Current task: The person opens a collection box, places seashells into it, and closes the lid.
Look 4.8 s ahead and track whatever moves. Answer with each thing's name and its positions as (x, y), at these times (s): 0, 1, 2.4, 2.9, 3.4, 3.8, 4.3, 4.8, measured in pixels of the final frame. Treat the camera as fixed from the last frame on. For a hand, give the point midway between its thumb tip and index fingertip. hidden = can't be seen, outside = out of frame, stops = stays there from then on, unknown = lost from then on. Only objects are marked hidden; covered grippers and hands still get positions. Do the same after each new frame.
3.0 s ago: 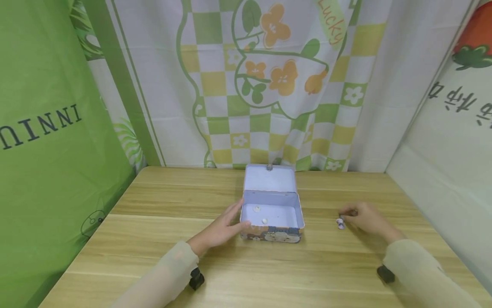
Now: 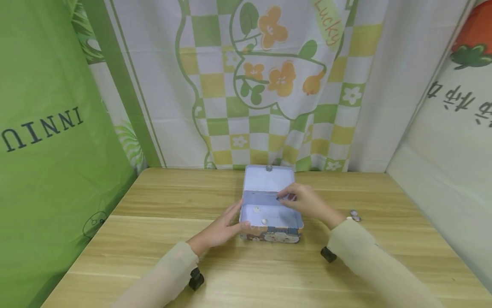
dark purple seashell: (278, 198) (281, 210) stops
purple and white seashell: (341, 226) (341, 226) (341, 226) (341, 226) (339, 225) (338, 224) (338, 223) (336, 210)
right hand: (282, 200) (274, 202) (307, 199) (325, 204) (335, 220) (337, 225) (337, 224) (334, 210)

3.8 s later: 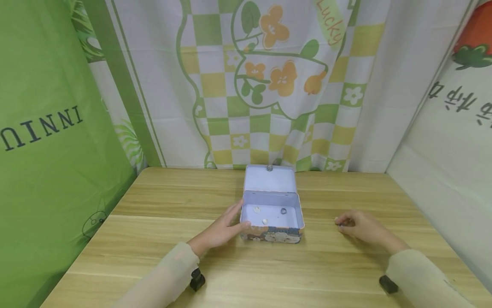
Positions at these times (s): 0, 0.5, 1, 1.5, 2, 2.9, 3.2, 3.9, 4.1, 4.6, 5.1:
purple and white seashell: (339, 224) (339, 224) (337, 210) (324, 202) (304, 198) (276, 198) (274, 202) (279, 219) stops
right hand: (338, 226) (337, 225) (334, 211) (324, 203) (304, 200) (277, 201) (276, 203) (277, 203) (278, 203) (290, 200) (309, 201)

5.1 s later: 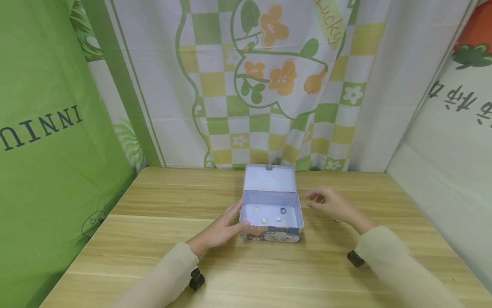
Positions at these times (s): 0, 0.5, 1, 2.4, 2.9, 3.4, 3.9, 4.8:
pale lilac seashell: (337, 221) (337, 220) (337, 219) (328, 204) (314, 199) (290, 196) (276, 200) (280, 211)
right hand: (309, 201) (328, 210) (336, 218) (328, 203) (314, 199) (293, 198) (279, 201) (274, 204)

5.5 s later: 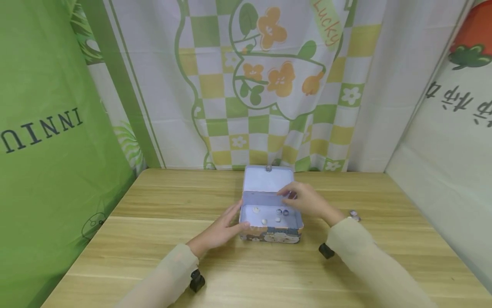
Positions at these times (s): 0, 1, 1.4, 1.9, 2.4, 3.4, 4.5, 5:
white seashell: hidden (348, 220) (349, 219) (349, 219) (345, 216) (320, 199) (275, 198) (269, 205)
right hand: (283, 198) (332, 205) (344, 216) (347, 218) (343, 215) (321, 199) (279, 200) (272, 207)

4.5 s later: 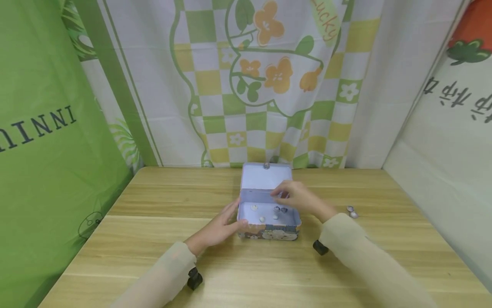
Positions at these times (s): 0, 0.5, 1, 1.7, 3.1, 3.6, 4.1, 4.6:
white seashell: (273, 196) (267, 203) (266, 210) stops
right hand: (277, 198) (270, 204) (270, 204) (282, 198) (347, 208) (351, 214) (351, 214) (349, 210)

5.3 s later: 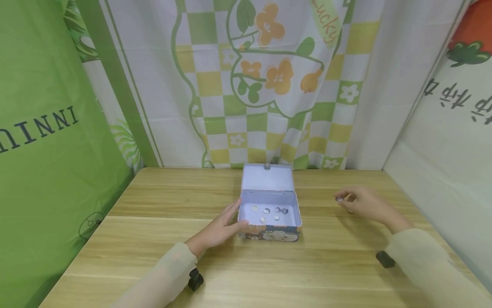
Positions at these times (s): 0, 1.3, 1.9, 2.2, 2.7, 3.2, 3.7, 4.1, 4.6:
purple-gray seashell: (340, 200) (278, 202) (271, 210) (270, 211) (271, 223) stops
right hand: (337, 199) (280, 203) (273, 210) (272, 211) (278, 205) (302, 197) (332, 196) (345, 202) (349, 208)

